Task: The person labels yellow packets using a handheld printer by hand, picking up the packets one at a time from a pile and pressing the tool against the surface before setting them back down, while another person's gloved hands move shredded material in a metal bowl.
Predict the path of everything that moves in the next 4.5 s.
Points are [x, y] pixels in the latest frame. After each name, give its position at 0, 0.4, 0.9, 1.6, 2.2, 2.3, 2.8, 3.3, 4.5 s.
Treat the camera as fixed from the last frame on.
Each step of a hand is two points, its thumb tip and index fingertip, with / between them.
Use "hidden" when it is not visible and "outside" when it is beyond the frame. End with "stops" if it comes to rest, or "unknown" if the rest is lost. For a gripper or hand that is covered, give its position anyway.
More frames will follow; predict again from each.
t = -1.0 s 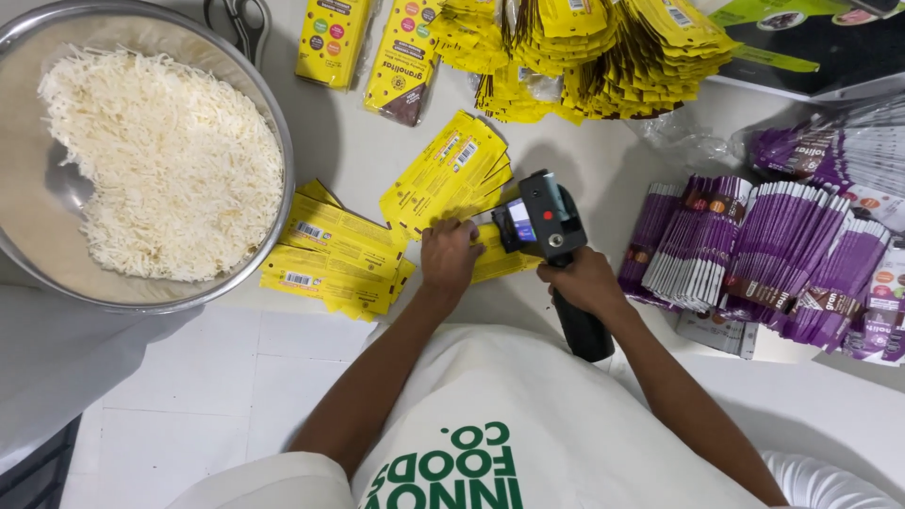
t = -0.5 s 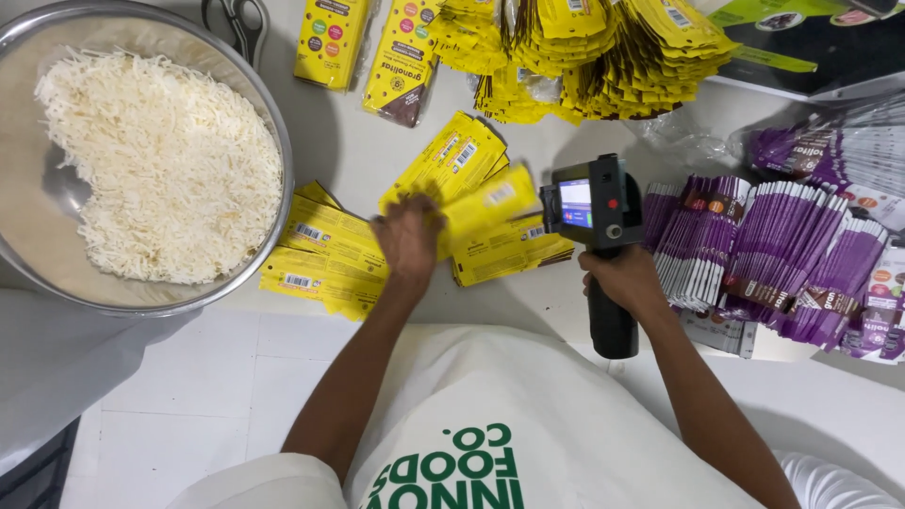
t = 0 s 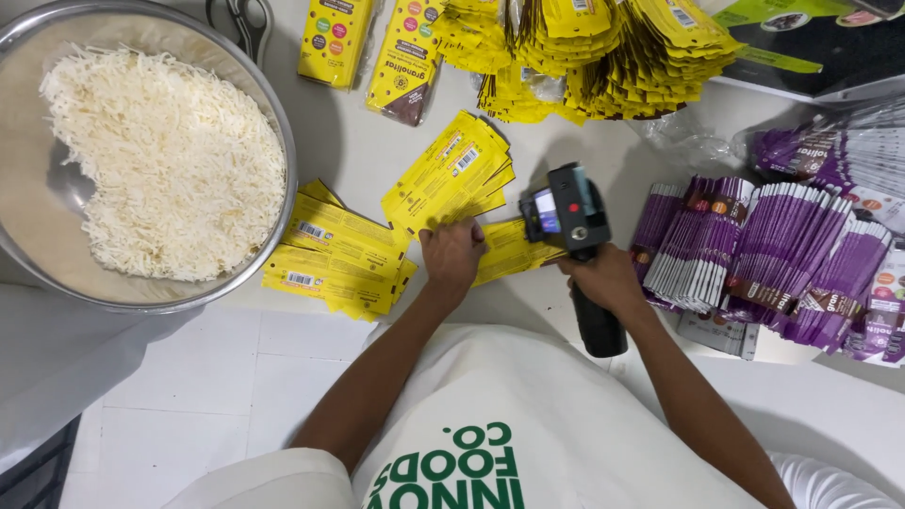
black handheld printer: [573, 226] [562, 228] [606, 218] [604, 215] [570, 226] [590, 221] [557, 231] [612, 218] [554, 228]
yellow packet: hidden [506, 250] [495, 211] [458, 188] hidden hidden hidden hidden hidden
yellow packet: hidden hidden [513, 245] [499, 216] [445, 173] [445, 173] hidden hidden hidden
yellow packet: hidden hidden hidden hidden hidden hidden [505, 249] [501, 220] [438, 174]
left hand: [481, 248]/[475, 244] [483, 243]/[478, 227] [461, 220]/[457, 218] [470, 236]/[468, 232] [478, 249]/[475, 241] [478, 248]/[474, 240] [479, 248]/[473, 237] [468, 231]/[460, 229] [482, 245]/[478, 231]
right hand: [558, 265]/[569, 270] [547, 266]/[557, 273] [573, 253]/[588, 270] [581, 255]/[591, 265] [554, 264]/[565, 271] [570, 261]/[583, 265] [543, 273]/[554, 280] [579, 256]/[596, 260] [541, 270]/[552, 272]

